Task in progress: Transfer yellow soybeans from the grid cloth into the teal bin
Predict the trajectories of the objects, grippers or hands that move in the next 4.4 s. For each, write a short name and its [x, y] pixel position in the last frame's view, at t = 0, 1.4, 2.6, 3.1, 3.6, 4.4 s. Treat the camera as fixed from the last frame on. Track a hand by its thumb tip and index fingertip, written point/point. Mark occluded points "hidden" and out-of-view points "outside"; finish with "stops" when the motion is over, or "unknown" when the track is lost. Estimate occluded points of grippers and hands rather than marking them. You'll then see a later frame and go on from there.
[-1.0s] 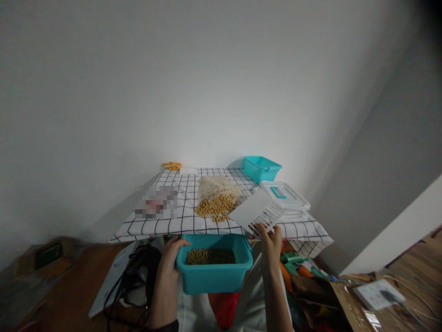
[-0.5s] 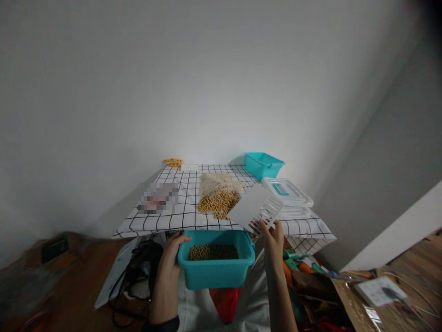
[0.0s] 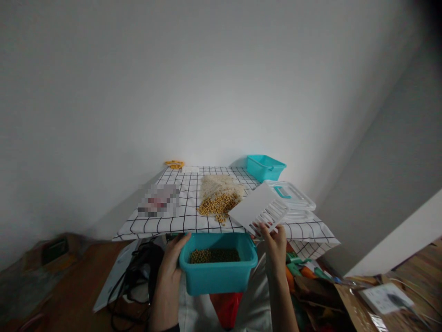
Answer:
white slotted plastic scraper: [259, 210] [244, 211] [250, 208] [253, 209] [245, 213] [254, 209]
right hand: [260, 222]/[267, 224] [251, 220]/[257, 224] [254, 222]/[261, 223] [254, 222]/[261, 224] [253, 226]/[259, 226] [256, 223]/[263, 226]

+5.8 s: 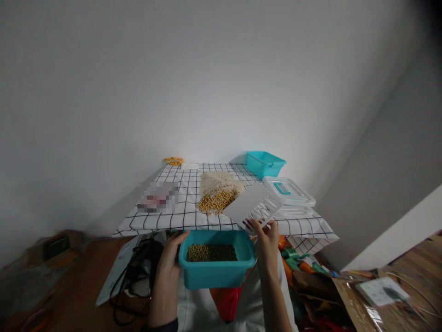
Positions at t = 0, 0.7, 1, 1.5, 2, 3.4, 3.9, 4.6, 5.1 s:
teal bin with soybeans: [217, 258] [217, 258] [216, 258] [214, 258] [214, 258] [215, 257] [215, 257] [213, 257] [208, 258]
white slotted plastic scraper: [253, 207] [246, 208] [248, 206] [243, 202] [241, 200] [241, 203] [242, 204] [238, 202] [233, 198]
right hand: [253, 218]/[261, 222] [250, 219]/[257, 222] [249, 218]/[257, 221] [244, 217]/[252, 220] [242, 218]/[250, 222] [245, 220]/[252, 223] [243, 219]/[251, 222] [239, 217]/[247, 220] [232, 212]/[242, 214]

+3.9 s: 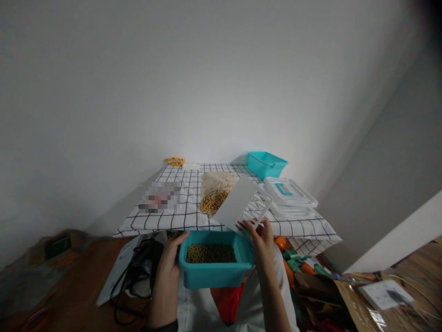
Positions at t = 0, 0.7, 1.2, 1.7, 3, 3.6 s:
teal bin with soybeans: [216, 258] [214, 259] [209, 259] stops
white slotted plastic scraper: [243, 205] [239, 202] [234, 199] [224, 195] [226, 193] [234, 199]
left hand: [194, 231]/[190, 231] [190, 228]/[189, 231] [189, 234]/[186, 230] [181, 226]/[183, 225] [183, 230]/[183, 232] [185, 231]/[184, 232]
right hand: [244, 220]/[253, 223] [240, 218]/[248, 221] [234, 213]/[243, 215] [226, 209]/[235, 210] [226, 208]/[236, 210] [234, 215]/[243, 217]

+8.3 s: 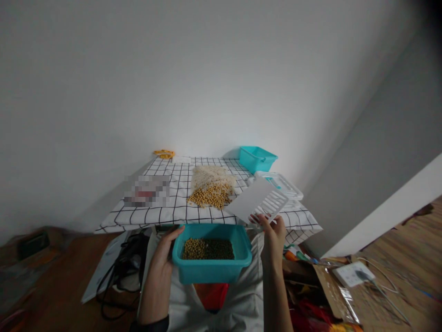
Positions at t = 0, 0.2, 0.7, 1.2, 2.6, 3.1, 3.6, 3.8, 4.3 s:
white slotted plastic scraper: [257, 203] [258, 202] [249, 202] [251, 202] [243, 201] [241, 203] [240, 200] [239, 198] [236, 196]
right hand: [259, 213]/[267, 217] [257, 212]/[265, 217] [249, 213]/[255, 218] [253, 214]/[260, 219] [244, 213]/[251, 216] [246, 215]/[252, 216] [240, 213]/[248, 216] [239, 213]/[246, 214] [236, 215]/[243, 216]

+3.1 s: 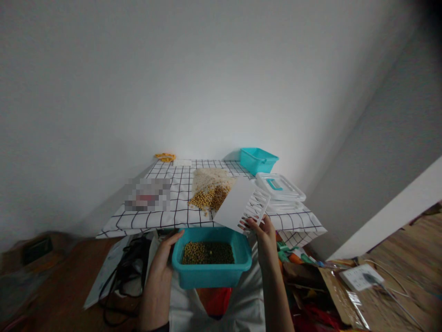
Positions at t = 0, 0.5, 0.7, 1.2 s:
white slotted plastic scraper: [242, 205] [241, 202] [240, 200] [237, 198]
right hand: [247, 217]/[253, 218] [241, 215]/[249, 218] [240, 215]/[247, 216] [237, 217]/[244, 218]

